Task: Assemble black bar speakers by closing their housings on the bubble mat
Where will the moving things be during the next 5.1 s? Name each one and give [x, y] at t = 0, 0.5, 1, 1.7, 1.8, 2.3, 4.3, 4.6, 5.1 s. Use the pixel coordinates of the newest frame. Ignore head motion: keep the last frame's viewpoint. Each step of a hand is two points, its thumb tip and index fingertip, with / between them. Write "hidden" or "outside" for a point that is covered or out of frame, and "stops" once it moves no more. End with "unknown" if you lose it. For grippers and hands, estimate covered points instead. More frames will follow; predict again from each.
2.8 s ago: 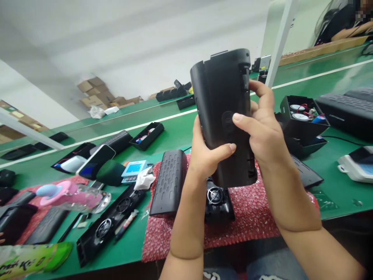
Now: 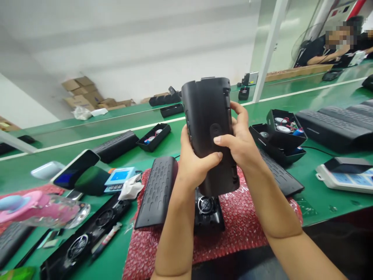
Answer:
black bar speaker: [211, 136] [271, 100] [223, 106] [206, 116] [209, 121] stops
black bar speaker: [156, 192] [156, 192] [156, 192] [156, 192] [156, 192] [164, 187] [145, 194] [147, 193] [150, 190]
black speaker housing with drivers: [154, 137] [154, 137] [154, 137] [154, 137] [154, 137] [154, 137] [180, 131] [204, 142] [227, 183]
left hand: [223, 152]/[199, 124] [240, 150]/[206, 109] [212, 120]/[197, 110] [204, 125]/[194, 117] [199, 136]/[194, 125] [173, 190]/[158, 165] [158, 192]/[144, 169] [158, 189]/[144, 168] [159, 186]/[145, 165]
right hand: [214, 137]/[226, 102] [237, 114]/[243, 97] [275, 102]/[275, 100] [266, 104]/[265, 98] [257, 106]/[255, 102] [188, 159]/[186, 159] [182, 127]/[183, 131] [212, 143]/[211, 145] [238, 188]/[232, 185]

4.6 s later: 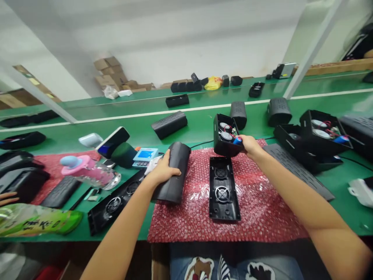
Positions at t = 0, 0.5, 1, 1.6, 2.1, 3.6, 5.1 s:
black bar speaker: [173, 173] [184, 171] [185, 170] [182, 168] [181, 170] [175, 180] [170, 184]
black speaker cover with grilles: [223, 187] [223, 187] [223, 187] [223, 187] [223, 187] [251, 177] [237, 179]
black speaker housing with drivers: [227, 135] [248, 178] [244, 178] [236, 181] [236, 181] [231, 184] [231, 184]
right hand: [235, 137]/[234, 139] [258, 185]/[250, 181] [261, 198]/[252, 178] [251, 208]/[251, 186] [250, 207]/[253, 187] [262, 175]/[246, 173] [248, 186]/[218, 177]

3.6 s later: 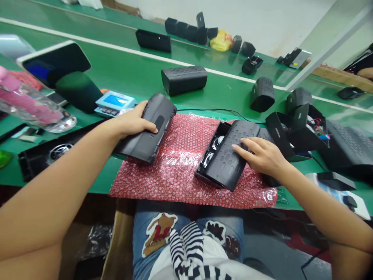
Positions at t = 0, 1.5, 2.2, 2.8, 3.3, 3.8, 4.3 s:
black speaker cover with grilles: [233, 154] [215, 155] [226, 149] [228, 148] [228, 155] [217, 151] [219, 153]
black speaker housing with drivers: [213, 156] [213, 156] [216, 166] [216, 167] [232, 151] [221, 149] [223, 152]
right hand: [246, 153]/[232, 148] [230, 160]/[202, 145] [221, 149]/[237, 132] [224, 147]/[222, 145] [225, 158]/[237, 135] [220, 176]/[229, 155] [223, 173]/[229, 158]

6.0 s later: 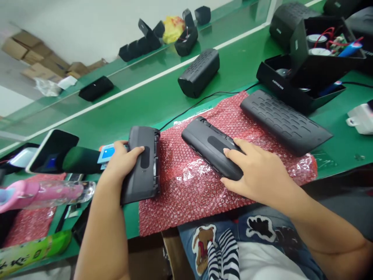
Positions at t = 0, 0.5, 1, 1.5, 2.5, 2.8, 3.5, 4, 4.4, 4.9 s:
black speaker cover with grilles: [207, 155] [208, 157] [212, 161] [210, 159] stops
left hand: [144, 148]/[128, 143] [143, 148]/[129, 144] [142, 150]/[130, 146] [142, 149]/[130, 144] [143, 150]/[130, 145] [144, 152]/[130, 146] [144, 160]/[130, 146] [146, 165]/[131, 144] [148, 163]/[131, 143] [149, 163]/[131, 143]

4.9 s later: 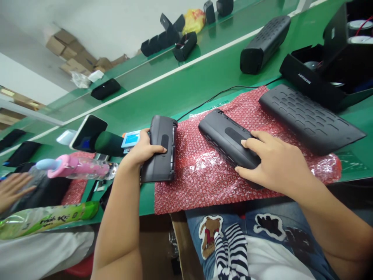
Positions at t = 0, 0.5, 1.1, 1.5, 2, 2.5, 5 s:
black bar speaker: [160, 149] [160, 148] [160, 148] [160, 148] [160, 148] [165, 149] [173, 49]
black speaker cover with grilles: [224, 148] [224, 148] [224, 148] [224, 147] [237, 148] [234, 141] [233, 146]
black speaker housing with drivers: [232, 138] [232, 138] [231, 139] [232, 138] [246, 135] [238, 168] [223, 158]
left hand: [167, 149]/[152, 130] [167, 149]/[152, 130] [167, 149]/[151, 130] [166, 149]/[151, 130] [166, 149]/[151, 130] [176, 148]/[156, 127] [192, 123]/[188, 120]
right hand: [241, 162]/[243, 146] [241, 163]/[244, 146] [242, 163]/[244, 147] [241, 163]/[246, 144] [248, 155]/[251, 123] [243, 150]/[245, 146] [176, 44]/[178, 52]

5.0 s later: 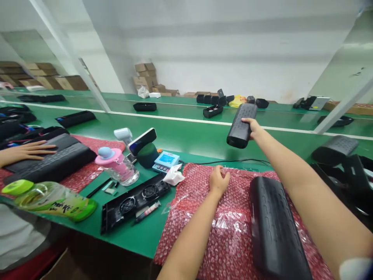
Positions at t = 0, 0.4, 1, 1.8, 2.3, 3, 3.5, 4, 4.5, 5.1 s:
black bar speaker: [242, 125] [231, 136] [263, 148] stops
black speaker cover with grilles: [277, 227] [277, 227] [282, 216] [252, 216] [266, 219] [225, 185] [227, 182] [235, 191] [274, 231] [271, 232]
black speaker housing with drivers: [262, 237] [262, 237] [285, 250] [255, 234] [260, 247] [260, 234] [263, 236] [261, 237] [280, 241] [273, 235]
left hand: [227, 173]/[223, 168] [225, 175]/[226, 173] [321, 244]/[295, 195] [260, 219]/[255, 178] [284, 233]/[272, 187] [222, 176]/[232, 174] [221, 177]/[233, 174] [242, 189]/[242, 172] [289, 270]/[279, 213] [293, 259]/[283, 210]
right hand: [241, 120]/[239, 124] [228, 131]/[231, 135] [292, 197]/[281, 197] [260, 245]/[253, 197] [264, 259]/[278, 225] [271, 271]/[277, 257] [270, 274]/[286, 265] [269, 277]/[285, 264] [346, 240]/[341, 245] [352, 246]/[352, 258]

